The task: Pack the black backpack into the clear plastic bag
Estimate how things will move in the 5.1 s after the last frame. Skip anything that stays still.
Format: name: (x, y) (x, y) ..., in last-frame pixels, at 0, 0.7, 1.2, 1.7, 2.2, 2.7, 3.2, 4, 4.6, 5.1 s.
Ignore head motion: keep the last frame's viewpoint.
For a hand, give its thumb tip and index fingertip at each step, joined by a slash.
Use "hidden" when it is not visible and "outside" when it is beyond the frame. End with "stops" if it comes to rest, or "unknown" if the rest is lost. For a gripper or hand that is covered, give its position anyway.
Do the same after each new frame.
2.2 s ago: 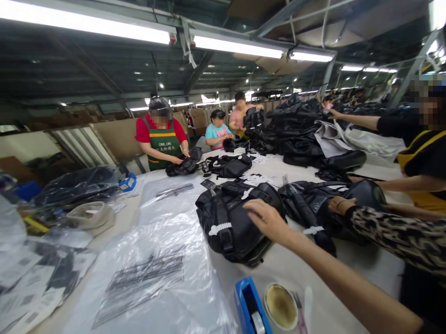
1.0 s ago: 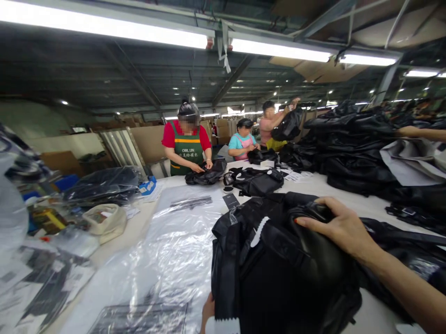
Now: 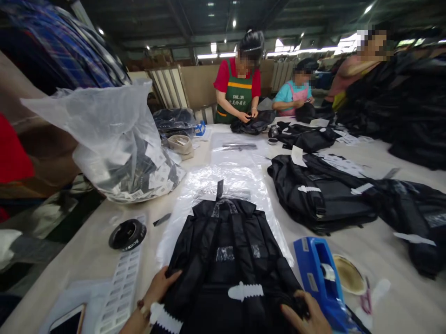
black backpack: (229, 269) (224, 283) (227, 283) (226, 280) (224, 276) (228, 278) (224, 278) (225, 281) (224, 282) (220, 280)
left hand: (180, 267)/(178, 267) (175, 313)/(172, 292) (171, 311)/(175, 292) (162, 332)/(184, 281) (169, 326)/(177, 304) outside/(175, 287) (172, 304)/(172, 293) (174, 323)/(179, 290) (184, 320)/(196, 309) (180, 300)/(189, 300)
right hand: (285, 301)/(290, 295) (275, 310)/(269, 281) (285, 298)/(274, 279) (296, 326)/(275, 290) (287, 319)/(279, 305) (293, 318)/(284, 267) (276, 295)/(275, 281) (268, 286)/(271, 275) (279, 307)/(277, 276) (264, 284)/(270, 280)

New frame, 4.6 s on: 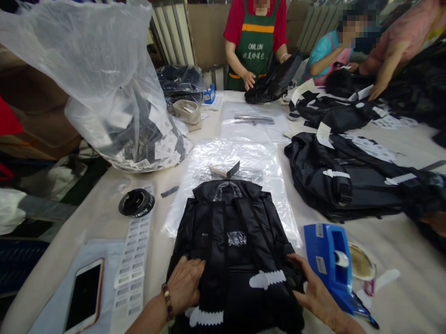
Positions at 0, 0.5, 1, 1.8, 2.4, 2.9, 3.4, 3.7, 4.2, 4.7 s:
black backpack: (233, 258) (229, 255) (229, 256) (230, 255) (232, 254) (230, 254) (228, 257) (227, 258) stops
left hand: (195, 288)/(206, 279) (190, 270)/(198, 270) (191, 260)/(199, 250) (207, 274)/(211, 256) (208, 276)/(211, 256) (197, 271)/(206, 248) (210, 264)/(209, 243) (214, 265)/(211, 245) stops
right hand: (288, 287)/(287, 258) (273, 264)/(279, 261) (270, 257)/(276, 254) (279, 274)/(279, 253) (284, 282)/(276, 264) (212, 290)/(218, 265) (213, 291)/(212, 272) (251, 283)/(258, 261) (272, 300)/(276, 277) (256, 269)/(256, 254)

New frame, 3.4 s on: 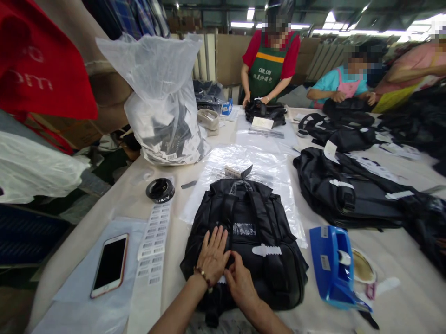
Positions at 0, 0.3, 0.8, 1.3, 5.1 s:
black backpack: (242, 243) (242, 243) (240, 244) (240, 242) (244, 220)
left hand: (226, 248)/(226, 229) (228, 249)/(228, 231) (229, 249)/(229, 231) (228, 250)/(229, 232) (246, 188)/(241, 188)
right hand: (228, 271)/(227, 255) (264, 266)/(271, 247) (281, 283)/(286, 263) (269, 253)/(269, 240) unknown

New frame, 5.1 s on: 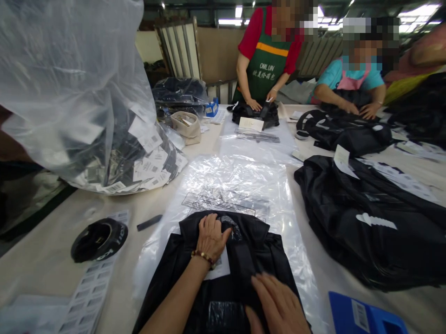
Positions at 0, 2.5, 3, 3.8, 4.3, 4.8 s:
black backpack: (223, 292) hidden hidden (204, 254) (213, 254) (218, 258)
clear plastic bag: (229, 200) (229, 197) (232, 199) (228, 197) (225, 195) (217, 193)

